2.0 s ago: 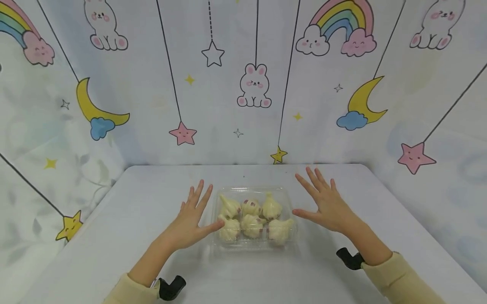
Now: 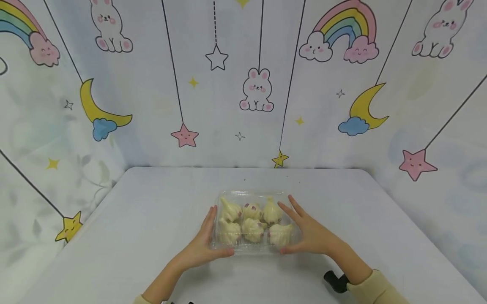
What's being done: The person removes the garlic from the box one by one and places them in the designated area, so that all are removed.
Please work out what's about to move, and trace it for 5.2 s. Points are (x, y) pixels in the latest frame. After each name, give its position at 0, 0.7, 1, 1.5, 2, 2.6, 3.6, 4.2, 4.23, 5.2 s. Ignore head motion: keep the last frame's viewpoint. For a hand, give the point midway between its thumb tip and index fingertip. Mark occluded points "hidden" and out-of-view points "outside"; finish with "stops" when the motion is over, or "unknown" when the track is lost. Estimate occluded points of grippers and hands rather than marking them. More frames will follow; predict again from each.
clear plastic hinged box lid: (255, 219) (255, 219) (255, 218) (255, 218) (255, 218) (255, 216) (256, 215) (256, 214) (256, 214) (259, 201)
left hand: (225, 228) (225, 228) (225, 228) (224, 227) (224, 226) (222, 226) (220, 226) (220, 226) (220, 226) (215, 222)
right hand: (282, 226) (281, 226) (281, 227) (282, 224) (281, 226) (282, 223) (282, 222) (282, 221) (282, 220) (288, 208)

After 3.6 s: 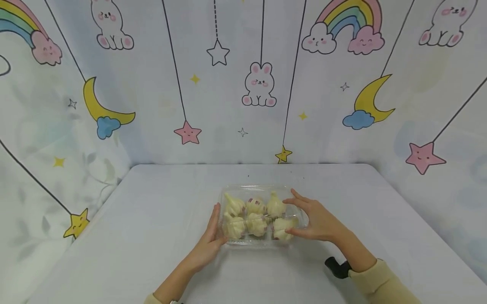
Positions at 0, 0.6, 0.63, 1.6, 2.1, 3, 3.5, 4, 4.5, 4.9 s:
clear plastic hinged box lid: (260, 210) (260, 209) (260, 209) (263, 197) (261, 182) (259, 168) (258, 163) (257, 160) (257, 168) (257, 177)
left hand: (224, 222) (224, 222) (224, 222) (220, 218) (222, 220) (232, 221) stops
right hand: (286, 217) (287, 216) (287, 215) (292, 203) (292, 182) (294, 167) (293, 164) (294, 165) (289, 173) (287, 179)

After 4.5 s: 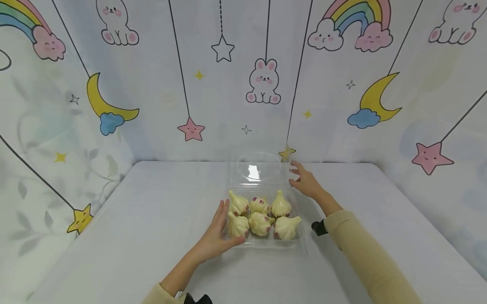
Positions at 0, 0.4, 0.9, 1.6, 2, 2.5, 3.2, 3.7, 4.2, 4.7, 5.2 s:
right hand: (292, 172) (291, 178) (291, 178) (293, 176) (290, 180) (279, 188) (256, 197) (243, 200) (237, 200) (232, 203) (232, 202)

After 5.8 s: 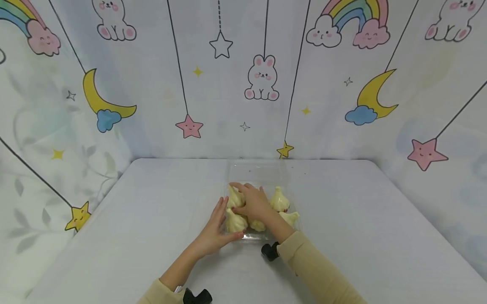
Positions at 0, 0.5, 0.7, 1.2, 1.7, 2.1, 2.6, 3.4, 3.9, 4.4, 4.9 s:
pale yellow garlic bulb: (237, 198) (239, 194) (241, 193) (249, 193) (259, 194) (269, 194) (281, 190) (303, 184) (309, 186) (307, 194) (306, 195)
right hand: (232, 197) (234, 192) (237, 191) (245, 190) (257, 191) (268, 191) (281, 186) (305, 180) (311, 182) (309, 189) (309, 191)

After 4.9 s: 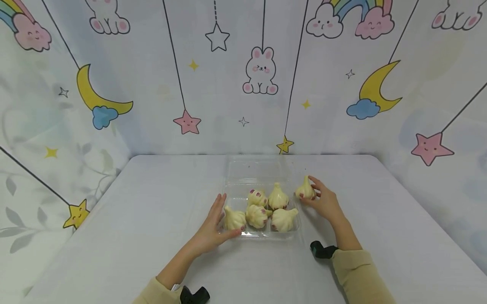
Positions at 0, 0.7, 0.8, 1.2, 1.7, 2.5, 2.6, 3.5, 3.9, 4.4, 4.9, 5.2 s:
pale yellow garlic bulb: (257, 198) (257, 198) (257, 198) (257, 198) (257, 198) (257, 198) (257, 198) (257, 198) (257, 198) (250, 199) (245, 200) (245, 198)
right hand: (309, 188) (312, 186) (313, 186) (312, 182) (304, 181) (284, 185) (283, 185) (254, 192) (248, 194) (245, 197) stops

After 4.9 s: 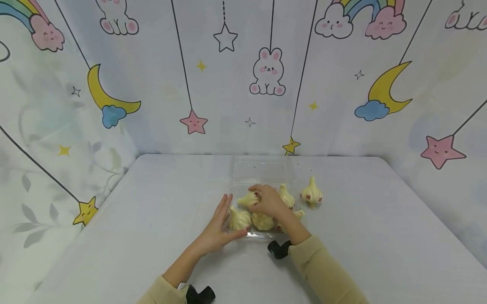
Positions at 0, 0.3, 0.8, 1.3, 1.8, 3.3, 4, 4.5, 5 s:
pale yellow garlic bulb: (251, 200) (251, 199) (253, 192) (261, 187) (272, 187) (309, 181) (327, 177) (335, 177) (340, 179)
right hand: (251, 200) (252, 200) (254, 194) (263, 190) (274, 189) (308, 181) (328, 175) (337, 176) (341, 177)

